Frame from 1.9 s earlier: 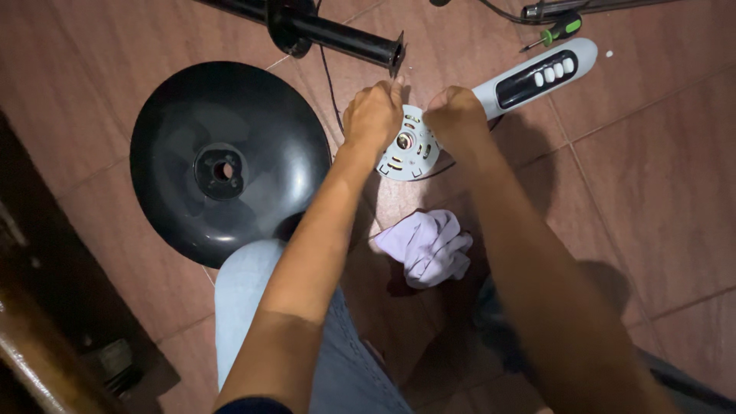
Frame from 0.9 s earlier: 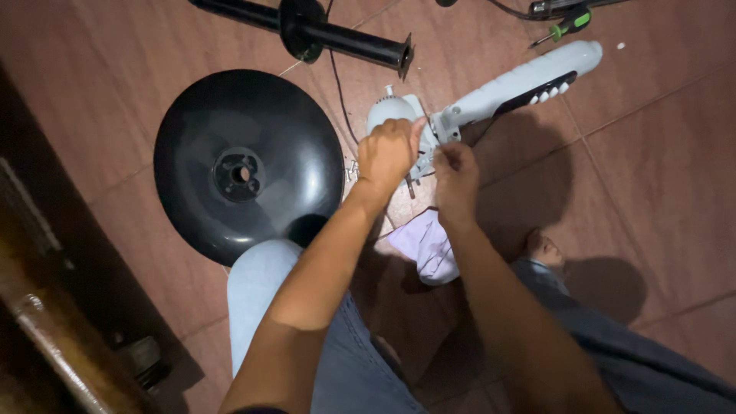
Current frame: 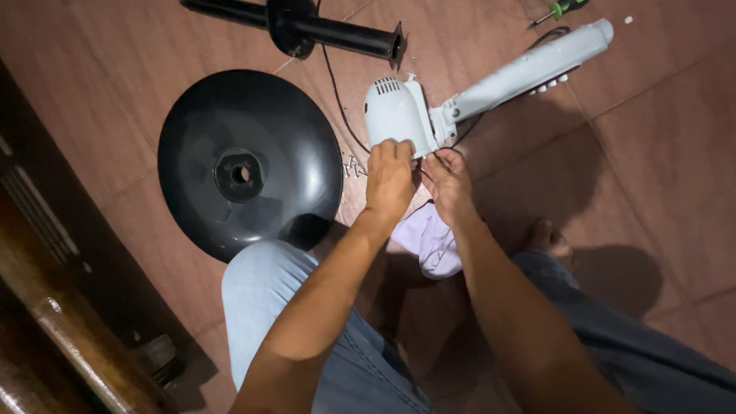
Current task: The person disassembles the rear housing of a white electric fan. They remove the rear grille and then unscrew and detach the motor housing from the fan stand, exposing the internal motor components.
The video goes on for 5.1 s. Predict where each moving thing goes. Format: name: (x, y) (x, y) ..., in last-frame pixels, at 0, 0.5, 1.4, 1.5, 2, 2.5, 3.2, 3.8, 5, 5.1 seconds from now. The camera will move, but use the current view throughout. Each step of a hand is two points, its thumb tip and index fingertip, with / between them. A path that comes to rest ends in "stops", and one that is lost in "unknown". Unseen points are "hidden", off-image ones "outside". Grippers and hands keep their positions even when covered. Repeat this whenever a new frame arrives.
white fan body with buttons and motor: (506, 83) (504, 84) (505, 83) (506, 83) (501, 80) (494, 79) (496, 87) (493, 80) (471, 74) (472, 77)
white vented motor housing: (396, 114) (395, 117) (395, 118) (396, 117) (391, 120) (385, 125) (384, 126) (390, 126) hidden hidden
left hand: (412, 167)/(412, 151) (413, 171)/(409, 154) (428, 158)/(424, 147) (425, 158)/(422, 143) (425, 161)/(416, 148) (425, 159)/(421, 150) (417, 158)/(415, 146) (418, 159)/(400, 125) (397, 132)/(392, 127) (397, 133)/(390, 127)
right hand: (433, 157)/(438, 152) (437, 156)/(437, 146) (436, 156)/(442, 144) (435, 158)/(443, 152) (434, 158)/(441, 139) (430, 162)/(437, 140) (425, 168)/(432, 145) (425, 166)/(434, 143) (419, 138)/(425, 128) (417, 137)/(420, 133)

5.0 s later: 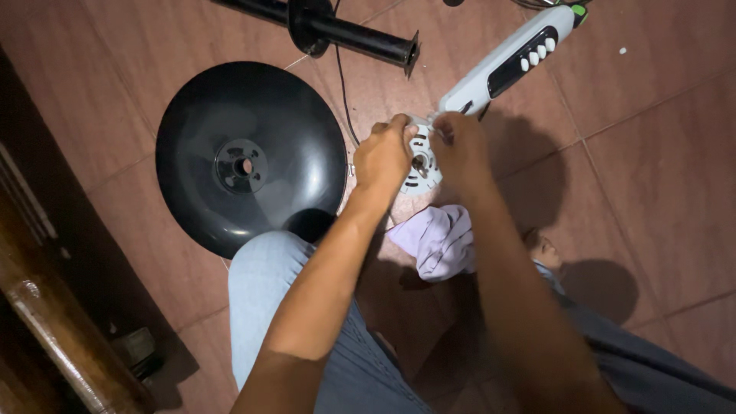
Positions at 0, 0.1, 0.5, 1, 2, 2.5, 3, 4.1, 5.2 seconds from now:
white fan body with buttons and motor: (492, 75) (492, 77) (491, 81) (490, 81) (494, 87) (495, 89) (501, 87) (505, 90) (549, 170)
round white slotted grille plate: (419, 161) (419, 161) (419, 158) (415, 154) (414, 152) (413, 149) (389, 133) (464, 258) (464, 258)
white vented motor housing: hidden hidden hidden hidden hidden hidden (414, 165) (409, 147) (436, 164)
left hand: (413, 127)/(407, 121) (412, 127)/(405, 121) (408, 121)/(405, 119) (405, 114)/(396, 109) (399, 115)/(393, 106) (400, 105)/(394, 106) (355, 89)/(366, 98) (413, 176)/(381, 169) (403, 145)/(428, 145)
right hand: (433, 135)/(440, 125) (430, 133)/(434, 130) (431, 137)/(435, 119) (452, 167)/(432, 120) (441, 159)/(423, 115) (436, 162)/(426, 98) (445, 167)/(425, 102) (441, 122)/(432, 98) (479, 149)/(463, 108)

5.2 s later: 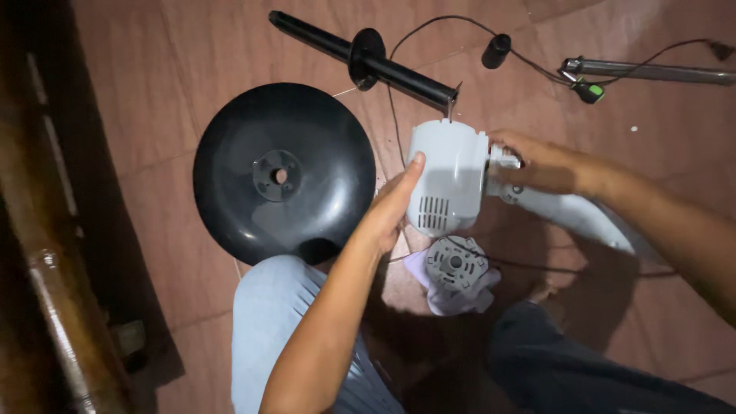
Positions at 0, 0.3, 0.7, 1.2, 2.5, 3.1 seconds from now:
white fan body with buttons and motor: (550, 206) (546, 226) (567, 218) (584, 215) (559, 207) (558, 207)
white vented motor housing: (446, 177) (443, 194) (444, 200) (394, 160) (409, 158) (409, 158)
left hand: (418, 157)/(440, 167) (424, 177)/(442, 185) (429, 193)/(430, 189) (399, 151)/(364, 152) (430, 185)/(432, 136) (483, 220)/(452, 143)
right hand: (487, 175)/(477, 140) (480, 220)/(462, 170) (513, 181)/(519, 144) (534, 178)/(544, 142) (520, 188)/(499, 153) (503, 165)/(494, 186)

